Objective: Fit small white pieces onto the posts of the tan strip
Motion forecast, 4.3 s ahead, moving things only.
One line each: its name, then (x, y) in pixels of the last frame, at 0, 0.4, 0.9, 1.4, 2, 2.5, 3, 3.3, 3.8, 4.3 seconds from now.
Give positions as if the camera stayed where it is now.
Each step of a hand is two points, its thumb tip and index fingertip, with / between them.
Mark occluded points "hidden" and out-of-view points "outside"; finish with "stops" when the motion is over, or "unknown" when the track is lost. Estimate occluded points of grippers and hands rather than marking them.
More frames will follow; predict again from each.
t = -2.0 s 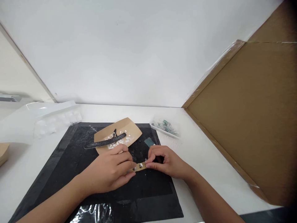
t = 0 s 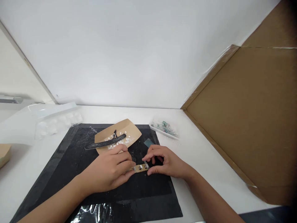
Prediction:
left hand: (132, 170)/(135, 168) (132, 170)/(135, 168) (124, 161)/(136, 158) (132, 170)/(137, 164) (133, 176)/(136, 167) (131, 175)/(135, 166) (132, 175)/(135, 165) (132, 175)/(135, 166) stops
right hand: (148, 177)/(143, 162) (148, 176)/(144, 163) (144, 172)/(142, 162) (142, 169)/(142, 167) (142, 168)/(142, 167) (142, 166)/(141, 165) (140, 165)/(141, 164) (140, 164)/(141, 163) (141, 166)/(141, 165) (140, 167)/(141, 166)

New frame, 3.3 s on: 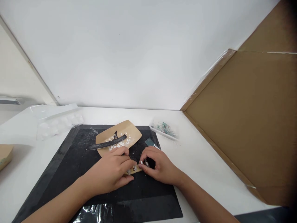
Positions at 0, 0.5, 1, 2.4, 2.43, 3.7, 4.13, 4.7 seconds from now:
small white piece: (142, 162) (141, 164) (141, 165) (147, 156) (147, 156) (131, 153) stops
left hand: (132, 175)/(136, 167) (132, 174)/(135, 167) (132, 173)/(135, 168) (133, 176)/(136, 168) (134, 175)/(136, 168) (126, 154)/(132, 153) (126, 156)/(131, 157) (125, 154)/(128, 155)
right hand: (141, 165)/(142, 164) (141, 167)/(142, 166) (141, 168)/(142, 166) (146, 158)/(147, 157) (146, 157)/(147, 156) (135, 152)/(132, 154) (135, 154)/(133, 157) (132, 159)/(131, 155)

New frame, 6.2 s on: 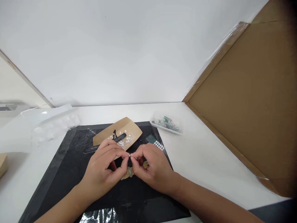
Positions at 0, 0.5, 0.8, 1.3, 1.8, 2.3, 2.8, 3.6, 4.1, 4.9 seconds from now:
left hand: (126, 157)/(128, 158) (126, 158)/(128, 160) (125, 159)/(127, 161) (124, 161)/(126, 164) (124, 162)/(127, 164) (126, 161)/(129, 162) (126, 159)/(129, 159) (126, 158)/(128, 159) (125, 161)/(126, 163) (120, 152)/(121, 155)
right hand: (133, 158)/(135, 161) (132, 160)/(134, 163) (131, 160)/(134, 164) (131, 162)/(132, 164) (131, 162)/(132, 163) (131, 161)/(133, 162) (132, 156)/(130, 158) (133, 156)/(127, 155) (132, 159)/(128, 162) (130, 162)/(125, 163)

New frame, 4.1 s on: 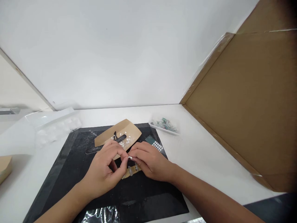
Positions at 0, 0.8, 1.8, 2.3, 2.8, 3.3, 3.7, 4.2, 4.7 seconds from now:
small white piece: (131, 157) (130, 158) (137, 149) (141, 162) (141, 165) (143, 165) stops
left hand: (126, 160)/(127, 162) (121, 152)/(122, 154) (115, 143)/(119, 141) (137, 186)/(135, 160) (136, 180)/(134, 161) (137, 178)/(135, 161) (137, 179)/(135, 163) (134, 172)/(135, 164) (133, 172)/(135, 165)
right hand: (133, 158)/(129, 161) (131, 160)/(126, 161) (139, 152)/(135, 151) (142, 164)/(140, 164) (143, 167)/(142, 166) (146, 165)/(144, 167) stops

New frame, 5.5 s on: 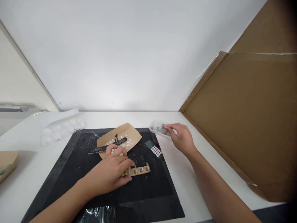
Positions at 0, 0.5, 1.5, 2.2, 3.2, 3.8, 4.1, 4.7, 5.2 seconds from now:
black nail file: (108, 147) (108, 147) (108, 147) (108, 147) (108, 147) (112, 146) (112, 146) (115, 145) (119, 145)
clear nail tip: hidden hidden hidden (174, 128) (157, 134) (154, 138) (152, 138) (125, 137) (127, 139)
left hand: (131, 176)/(133, 167) (132, 168)/(131, 158) (121, 151)/(123, 146) (120, 152)/(124, 146) (113, 141)/(113, 139) (115, 146)/(114, 144) (114, 145)/(115, 143) (122, 146)/(125, 147) (122, 145)/(125, 153)
right hand: (166, 126)/(163, 130) (170, 126)/(169, 128) (171, 133)/(172, 134) (174, 128)/(175, 129) (159, 134)/(156, 134) (155, 138)/(154, 140) (154, 139)/(152, 139) (129, 141)/(125, 139) (129, 139)/(130, 141)

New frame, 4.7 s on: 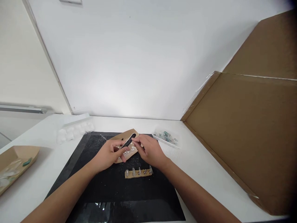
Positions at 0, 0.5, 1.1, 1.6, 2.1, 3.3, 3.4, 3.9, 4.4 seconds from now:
left hand: (130, 147)/(132, 149) (130, 146)/(131, 154) (128, 147)/(128, 157) (127, 146)/(125, 157) (127, 146)/(125, 157) (128, 146)/(130, 143) (128, 146)/(130, 145) (130, 145)/(133, 141) (131, 146)/(133, 140)
right hand: (136, 143)/(132, 141) (136, 142)/(136, 144) (133, 144)/(136, 148) (136, 141)/(138, 147) (134, 141)/(136, 147) (137, 141)/(139, 144) stops

